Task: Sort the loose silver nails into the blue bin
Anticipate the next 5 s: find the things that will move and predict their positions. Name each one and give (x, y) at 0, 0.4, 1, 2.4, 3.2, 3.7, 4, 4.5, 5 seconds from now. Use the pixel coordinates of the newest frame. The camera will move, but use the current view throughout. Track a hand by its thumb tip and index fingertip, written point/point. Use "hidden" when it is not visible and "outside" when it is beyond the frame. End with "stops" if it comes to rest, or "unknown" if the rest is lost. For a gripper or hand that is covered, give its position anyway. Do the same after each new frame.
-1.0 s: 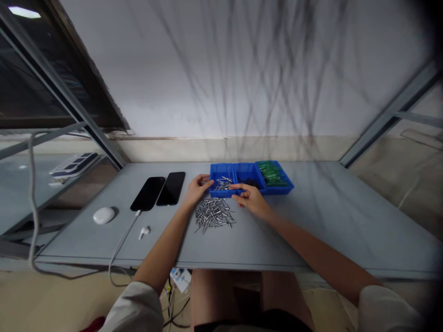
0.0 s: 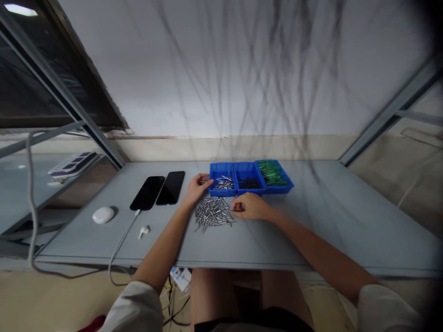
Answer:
silver nail: (230, 209) (230, 206) (229, 200) (230, 188) hidden hidden hidden hidden hidden
silver nail: hidden hidden hidden hidden hidden (230, 215) (231, 209) (228, 200) (233, 184)
right hand: (236, 213)/(234, 213) (235, 208)/(233, 209) (231, 200)/(232, 199) (234, 192)/(232, 188) (231, 226)/(233, 217) (236, 217)/(235, 216) (238, 209)/(236, 211) (232, 198)/(231, 198) (240, 183)/(239, 182)

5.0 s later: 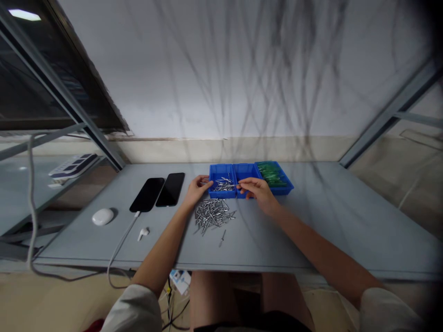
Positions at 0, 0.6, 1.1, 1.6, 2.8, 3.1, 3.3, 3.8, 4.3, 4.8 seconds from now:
blue bin of silver nails: (222, 182) (222, 182) (222, 182) (222, 182) (221, 181) (221, 181) (220, 179) (214, 175) (214, 173) (221, 180)
silver nail: hidden hidden hidden hidden (224, 209) (224, 207) (224, 203) (228, 195) (237, 186) (233, 182)
left hand: (213, 182)/(210, 178) (214, 182)/(211, 178) (213, 182)/(210, 178) (213, 182)/(210, 178) (212, 183)/(211, 174) (212, 186)/(209, 173) (210, 185)/(210, 174) (204, 181)/(207, 176) (207, 183)/(209, 174) (211, 185)/(215, 179)
right hand: (240, 184)/(238, 184) (237, 192)/(233, 191) (236, 189)/(234, 187) (235, 195)/(230, 186) (228, 210)/(226, 210) (229, 206)/(227, 208) (228, 202)/(228, 204) (232, 193)/(233, 195) (241, 184)/(239, 185) (240, 185)/(239, 184)

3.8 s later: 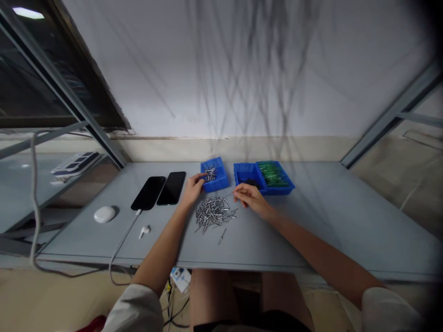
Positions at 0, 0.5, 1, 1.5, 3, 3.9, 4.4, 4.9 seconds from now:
blue bin of silver nails: (215, 174) (215, 172) (221, 179) stops
silver nail: (228, 195) (238, 185) (234, 181) hidden hidden hidden hidden hidden
silver nail: hidden hidden hidden hidden (230, 202) (236, 181) hidden hidden
left hand: (204, 180)/(208, 175) (207, 182)/(210, 173) (212, 184)/(216, 178) (214, 185)/(217, 180) stops
right hand: (233, 193)/(234, 194) (242, 183)/(240, 184) (240, 184)/(240, 183) (234, 192)/(231, 186) (235, 203)/(234, 202) (238, 185)/(238, 185) (234, 191)/(231, 184) (237, 223)/(233, 217)

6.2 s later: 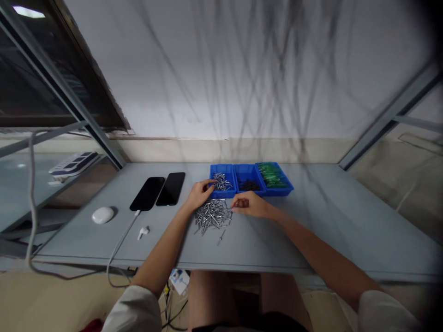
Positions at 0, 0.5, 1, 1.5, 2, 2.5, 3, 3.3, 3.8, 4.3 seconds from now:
silver nail: (228, 209) (230, 200) (240, 181) (232, 182) hidden hidden hidden hidden hidden hidden
silver nail: hidden hidden hidden hidden hidden hidden (231, 212) (230, 210) (229, 203) (236, 182)
left hand: (214, 186)/(217, 183) (215, 186)/(217, 183) (214, 186)/(217, 183) (214, 186)/(217, 183) (215, 186)/(217, 183) (213, 182)/(215, 180) (182, 183)/(171, 174) (183, 183)/(169, 173) stops
right hand: (231, 211)/(231, 210) (233, 200)/(234, 198) (243, 181)/(243, 180) (238, 187)/(235, 183) (235, 192)/(231, 187) (237, 209)/(232, 208) (237, 210)/(233, 211) (236, 209)/(233, 211) (233, 204)/(232, 204) (238, 188)/(237, 188)

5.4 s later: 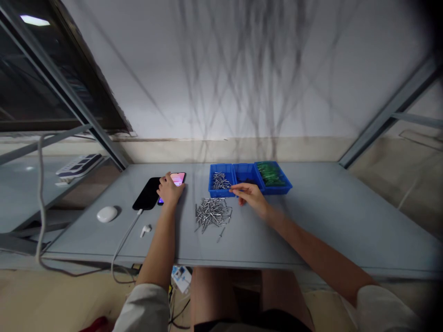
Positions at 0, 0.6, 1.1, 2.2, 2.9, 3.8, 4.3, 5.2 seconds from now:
silver nail: hidden hidden hidden (227, 204) (228, 204) (229, 190) hidden hidden
left hand: (183, 184)/(170, 173) (183, 184)/(172, 174) (183, 184)/(172, 175) (183, 184)/(173, 175) (192, 178)/(191, 173) (198, 181)/(199, 178) stops
right hand: (232, 191)/(230, 189) (231, 197)/(227, 190) (231, 210)/(227, 207) (232, 211)/(230, 209) (231, 207)/(231, 207) (235, 190)/(233, 189) (233, 194)/(228, 189) (236, 209)/(232, 208)

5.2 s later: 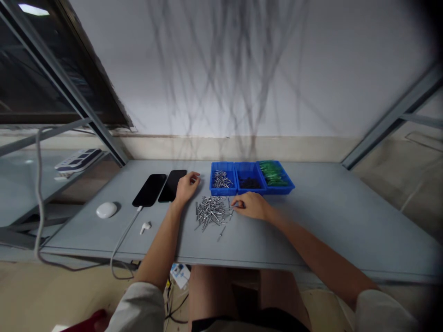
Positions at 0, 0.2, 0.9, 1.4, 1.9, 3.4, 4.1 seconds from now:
silver nail: (229, 204) (229, 204) (229, 203) (229, 196) (231, 191) hidden hidden
right hand: (237, 208)/(232, 207) (236, 208)/(232, 208) (235, 206)/(232, 206) (235, 195)/(233, 195) (235, 194)/(233, 193) (233, 209)/(235, 205) (234, 218)/(239, 215)

